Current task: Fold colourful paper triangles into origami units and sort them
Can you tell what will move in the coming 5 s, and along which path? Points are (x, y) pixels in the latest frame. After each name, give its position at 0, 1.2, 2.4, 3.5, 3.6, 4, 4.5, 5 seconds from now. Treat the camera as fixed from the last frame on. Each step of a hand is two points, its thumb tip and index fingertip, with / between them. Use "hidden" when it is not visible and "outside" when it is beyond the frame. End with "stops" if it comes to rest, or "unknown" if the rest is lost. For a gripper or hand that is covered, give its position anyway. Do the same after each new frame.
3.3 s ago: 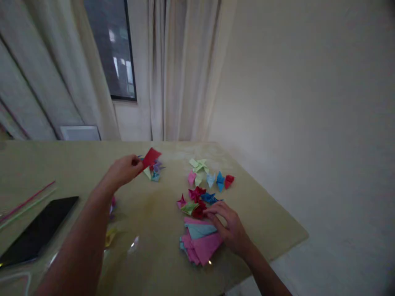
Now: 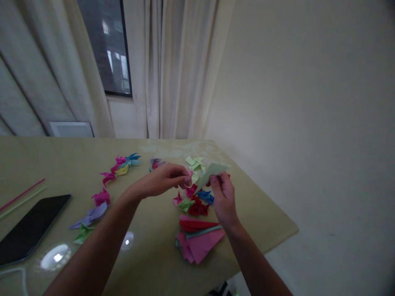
pale green folded paper triangle: (210, 173) (196, 228) stops
blue origami unit: hidden (184, 178) (217, 175) stops
lavender origami unit: (158, 165) (158, 165) (163, 165) (200, 173) (200, 175) (201, 176) (200, 174) (185, 175)
lavender origami unit: (156, 162) (156, 162) (156, 162) (156, 162) (156, 162) (156, 162) (154, 160) (158, 154)
left hand: (189, 178)/(186, 183) (190, 186)/(193, 168) (166, 169)/(163, 161) (202, 181)/(202, 177) (202, 183)/(203, 174) (201, 182)/(201, 180) (155, 167)/(157, 162) (154, 159)/(153, 158)
right hand: (210, 176)/(207, 182) (190, 179)/(188, 179) (213, 179)/(214, 183) (202, 177)/(201, 177) (202, 177)/(201, 176) (202, 177)/(201, 177) (205, 174)/(201, 173) (189, 176)/(186, 176)

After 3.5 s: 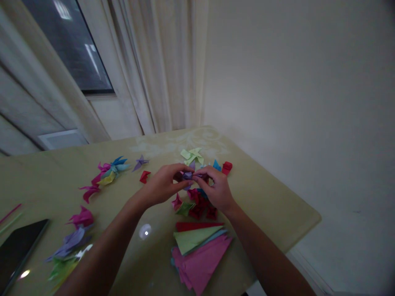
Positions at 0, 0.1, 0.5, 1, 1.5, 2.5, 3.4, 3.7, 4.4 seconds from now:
lavender origami unit: (190, 173) (190, 175) (192, 177) (192, 173) (177, 174) (173, 179) stops
lavender origami unit: (140, 163) (140, 163) (140, 163) (141, 161) (143, 154) (180, 169) (160, 183) (164, 179) (164, 179)
red origami unit: (144, 177) (144, 177) (144, 177) (144, 177) (144, 177) hidden hidden (145, 179) (179, 176)
left hand: (194, 182)/(195, 176) (194, 184)/(196, 171) (194, 183)/(194, 179) (145, 169)/(147, 162) (140, 160)/(140, 159) (180, 170)/(183, 163) (160, 180)/(157, 181) (150, 173)/(147, 169) (186, 180)/(184, 170)
right hand: (194, 177)/(193, 176) (195, 176)/(194, 175) (194, 177)/(193, 176) (200, 171)/(194, 170) (182, 174)/(178, 175) (185, 171)/(183, 171) (184, 172)/(181, 170) (185, 172)/(182, 171) (180, 175)/(177, 173)

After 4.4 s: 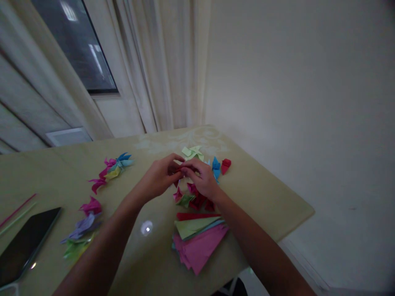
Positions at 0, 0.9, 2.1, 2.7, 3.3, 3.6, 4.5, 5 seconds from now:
red origami unit: (181, 169) (226, 189) stops
magenta origami unit: (91, 206) (132, 190) (152, 186) (163, 189) (162, 182) stops
lavender origami flower: (83, 227) (83, 227) (83, 227) (134, 201) (135, 192) (139, 192) (150, 206) (158, 207)
yellow origami unit: (84, 247) (84, 247) (84, 247) (84, 247) (84, 247) (84, 247) (84, 247) (118, 211)
left hand: (187, 172)/(185, 164) (135, 196)/(135, 188) (149, 203)/(153, 200) (135, 202)/(136, 196) (136, 201)/(139, 191) (138, 197)/(135, 187) (132, 203)/(128, 197) (130, 205)/(128, 207)
right hand: (181, 168)/(179, 167) (234, 188)/(230, 186) (150, 188)/(146, 182) (162, 184)/(161, 185) (142, 194)/(143, 190) (150, 192)/(148, 189) (156, 196)/(154, 197) (162, 196)/(159, 198)

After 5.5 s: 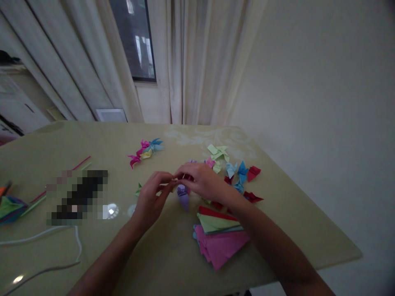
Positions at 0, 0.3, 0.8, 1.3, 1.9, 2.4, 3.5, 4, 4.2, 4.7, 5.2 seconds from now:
lavender origami flower: (183, 195) (183, 195) (183, 195) (200, 171) stops
yellow origami unit: (177, 180) (191, 188) (270, 198) (263, 199) (259, 196) stops
green origami unit: (138, 191) (138, 191) (138, 191) (138, 191) (161, 189) (193, 201) (211, 184) stops
magenta origami flower: (135, 160) (135, 160) (135, 160) (135, 160) (135, 160) (135, 160) (154, 158) (207, 179) (209, 179) (209, 170) (209, 168)
left hand: (175, 183)/(174, 182) (167, 179)/(165, 176) (173, 184)/(171, 172) (197, 170)/(199, 158) (167, 186)/(166, 180) (187, 198)/(191, 185) (164, 158)/(155, 147) (215, 196)/(218, 159) (217, 199)/(221, 159) (212, 176)/(213, 172) (199, 159)/(197, 155)
right hand: (177, 182)/(173, 181) (201, 183)/(199, 182) (277, 199)/(276, 199) (267, 202)/(265, 202) (274, 202)/(270, 195) (191, 191)/(188, 186) (215, 180)/(208, 179) (205, 180)/(204, 172) (206, 179)/(204, 177) (213, 172)/(211, 172) (213, 171)/(211, 171)

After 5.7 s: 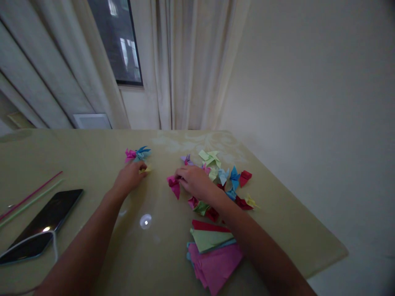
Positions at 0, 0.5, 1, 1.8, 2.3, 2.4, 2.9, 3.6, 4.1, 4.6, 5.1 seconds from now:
yellow origami unit: (147, 169) (173, 161) (171, 204) (173, 217) stops
pale blue origami flower: (141, 156) (141, 156) (141, 156) (146, 169) (153, 168) (165, 171) (175, 165) (183, 163) (183, 191) (183, 202) (183, 202)
blue origami flower: (143, 150) (143, 150) (143, 150) (143, 150) (143, 150) hidden hidden hidden (157, 178) (170, 170) (180, 171)
left hand: (145, 172)/(145, 169) (171, 165)/(174, 158) (147, 165)/(139, 153) (149, 170)/(149, 169) (170, 163)/(167, 164) (176, 166)/(174, 159) (180, 174)/(179, 155) (178, 170)/(173, 162) (159, 181)/(160, 174) (174, 175)/(175, 162) (179, 180)/(178, 160)
right hand: (179, 179)/(176, 181) (178, 161)/(177, 155) (178, 197)/(177, 200) (176, 198)/(181, 195) (176, 172)/(176, 160) (174, 170)/(174, 158) (182, 166)/(180, 162) (188, 153)/(184, 158) (186, 187)/(182, 190) (183, 173)/(181, 169) (188, 169)/(186, 168)

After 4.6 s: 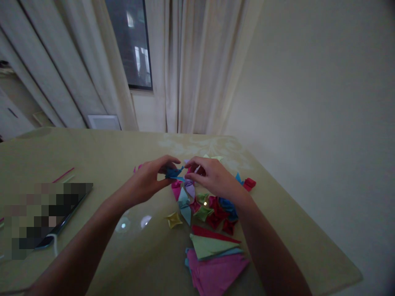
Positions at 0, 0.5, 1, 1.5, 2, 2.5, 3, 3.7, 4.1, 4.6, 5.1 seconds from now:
magenta origami flower: (176, 189) (176, 189) (173, 172) (172, 175) stops
pale blue origami flower: (185, 205) (185, 205) (183, 186) stops
blue origami flower: (173, 173) (183, 174) (198, 176) (184, 197) (173, 191) stops
bright pink origami flower: (137, 169) (137, 169) (137, 169) (140, 172) (166, 170) (171, 174) (170, 161) (159, 167) (157, 162) (153, 167) (159, 161)
left hand: (177, 178)/(179, 165) (182, 184)/(182, 163) (177, 186)/(179, 184) (139, 175)/(136, 171) (168, 175)/(168, 169) (176, 175)/(174, 158) (176, 168)/(175, 158) (178, 173)/(176, 161) (175, 168)/(175, 159) (176, 168)/(178, 160) (170, 162)/(170, 157)
right hand: (186, 176)/(185, 172) (191, 173)/(189, 172) (207, 176)/(205, 178) (189, 191)/(185, 193) (180, 175)/(178, 167) (178, 169)/(178, 168) (177, 166)/(174, 167) (172, 167)/(174, 171) (173, 165)/(180, 167) (171, 167)/(177, 165) (174, 165)/(178, 165)

